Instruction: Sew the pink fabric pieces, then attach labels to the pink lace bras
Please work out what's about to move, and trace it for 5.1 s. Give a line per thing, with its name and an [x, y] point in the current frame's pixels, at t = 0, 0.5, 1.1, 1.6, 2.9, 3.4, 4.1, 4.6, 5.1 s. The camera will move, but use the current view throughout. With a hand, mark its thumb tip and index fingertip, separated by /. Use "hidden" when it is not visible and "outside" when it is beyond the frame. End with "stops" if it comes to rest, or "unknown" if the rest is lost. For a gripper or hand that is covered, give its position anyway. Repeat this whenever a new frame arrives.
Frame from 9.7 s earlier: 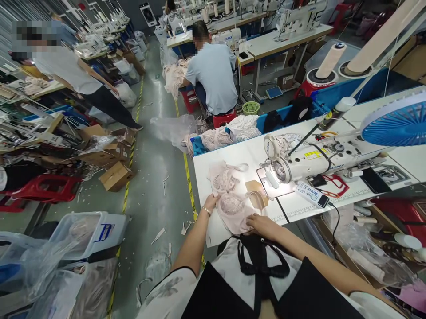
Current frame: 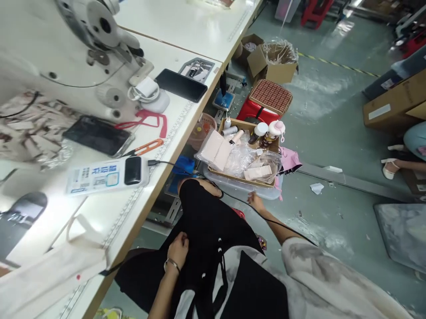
large packet of pink labels: [215, 149] [215, 149] [230, 144] [254, 147] [270, 159] [272, 154] [262, 153] stops
clear label bag with white sticker: [238, 161] [238, 161] [238, 161] [238, 161] [235, 160] [235, 161] [228, 170] [230, 168] [206, 161]
left hand: [184, 239]/[189, 239] [184, 227]/[188, 226] [184, 227]/[188, 227] [185, 218]/[189, 216] [233, 178]/[230, 174] [231, 176]/[230, 179] [223, 175]/[222, 176] [227, 178]/[223, 177] [207, 180]/[198, 168]
right hand: [241, 193]/[241, 194] [205, 166]/[204, 156] [237, 137]/[230, 138] [270, 130]/[267, 132] [279, 152]/[275, 151] [280, 158]/[276, 158] [270, 173]/[272, 169] [248, 175]/[243, 175] [236, 163]/[235, 160]

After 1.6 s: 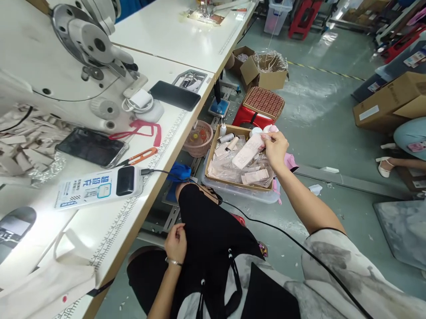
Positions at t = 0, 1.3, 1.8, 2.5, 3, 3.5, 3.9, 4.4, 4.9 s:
large packet of pink labels: [248, 151] [265, 162] [268, 157] [258, 158] stops
clear label bag with white sticker: [230, 167] [231, 164] [231, 166] [225, 174] [226, 172] [200, 167] [205, 171] [210, 171] [212, 172]
small packet of pink labels: hidden hidden hidden hidden [224, 163] [224, 163] [224, 163] [223, 156] [223, 149]
left hand: [181, 226]/[186, 224] [229, 183]/[227, 178] [228, 181]/[227, 184] [220, 180]/[219, 181] [223, 183]/[220, 181] [203, 186]/[194, 174] [205, 189]/[196, 180] [210, 191]/[205, 181] [213, 191]/[209, 180]
right hand: [263, 134]/[260, 136] [274, 155]/[270, 154] [275, 161]/[272, 162] [267, 176]/[269, 172] [244, 180]/[240, 179] [232, 167]/[231, 164] [221, 166]/[221, 166] [225, 152]/[223, 153] [233, 151]/[233, 157]

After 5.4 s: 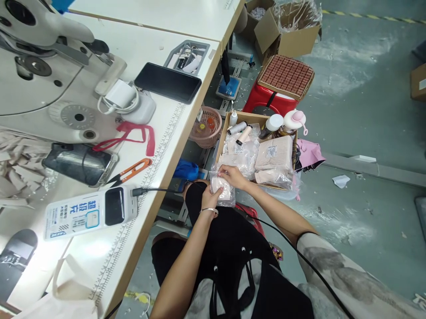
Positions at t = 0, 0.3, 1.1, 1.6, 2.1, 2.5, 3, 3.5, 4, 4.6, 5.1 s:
clear label bag with white sticker: [223, 191] [218, 188] [217, 187] [234, 166] [235, 163] [232, 186] [216, 219] [214, 237] [216, 259] [218, 249] [216, 220]
small packet of pink labels: [222, 183] [215, 179] [212, 179] [229, 160] hidden hidden hidden hidden hidden hidden hidden
left hand: [223, 184]/[218, 184] [219, 187]/[214, 187] [218, 187]/[214, 187] [236, 162]/[229, 161] [227, 163]/[233, 167] [230, 197]/[229, 185] [213, 220]/[218, 211] [204, 227]/[209, 225] [202, 230]/[212, 231] [193, 216]/[208, 224] [235, 259]/[220, 220]
right hand: [219, 170]/[220, 171] [234, 166]/[230, 162] [241, 156]/[237, 157] [271, 144]/[272, 150] [242, 191]/[239, 192] [244, 180]/[244, 169] [221, 217]/[234, 210] [222, 235]/[223, 219] [229, 249]/[231, 229] [209, 264]/[212, 256] [215, 206]/[221, 211]

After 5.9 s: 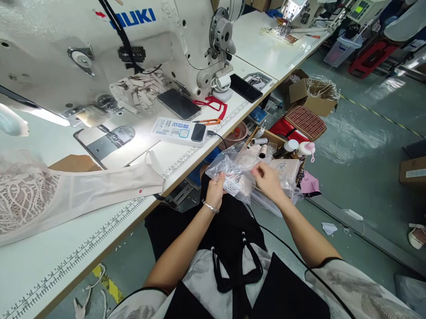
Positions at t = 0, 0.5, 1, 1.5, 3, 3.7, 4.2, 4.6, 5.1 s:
clear label bag with white sticker: [234, 175] [240, 165] [240, 167] [248, 170] [251, 179] [253, 179] [253, 179] [254, 181] [247, 182]
single pink printed label: hidden hidden hidden hidden hidden hidden hidden [250, 180] [300, 133]
left hand: [227, 170]/[231, 176] [240, 178]/[239, 179] [232, 176]/[233, 178] [240, 182]/[243, 182] [233, 177]/[239, 172] [235, 177]/[239, 171] [235, 177]/[239, 171] [240, 182]/[241, 179] [226, 189]/[229, 188]
right hand: [250, 167]/[254, 172] [244, 176]/[248, 179] [278, 159]/[278, 163] [258, 165]/[261, 172] [248, 180]/[245, 183] [243, 181]/[245, 180] [243, 181]/[246, 180] [256, 173]/[257, 175] [298, 137]/[295, 138]

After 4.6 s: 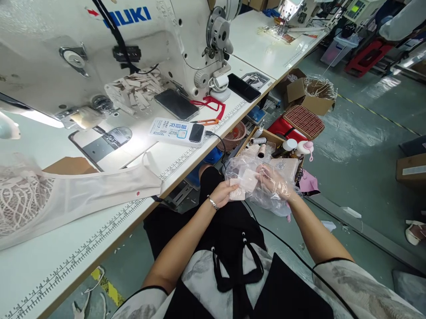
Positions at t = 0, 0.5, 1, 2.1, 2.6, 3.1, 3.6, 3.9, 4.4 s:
clear label bag with white sticker: [253, 182] [247, 183] [246, 189] [262, 175] [238, 200] [230, 202] [230, 191] [229, 203] [224, 202]
single pink printed label: [249, 180] [299, 133] [149, 162] stops
left hand: [239, 183]/[240, 180] [226, 190]/[228, 189] [227, 194]/[226, 192] [250, 180]/[248, 172] [224, 195]/[220, 198] [207, 187]/[209, 185] [214, 194]/[210, 192] [210, 206]/[207, 206] [213, 212]/[207, 209]
right hand: [256, 174]/[257, 175] [297, 137]/[294, 138] [174, 170]/[159, 168] [279, 178]/[280, 183] [261, 192]/[263, 196] [243, 191]/[245, 179] [248, 186]/[250, 187] [247, 200]/[246, 203] [239, 202]/[245, 204]

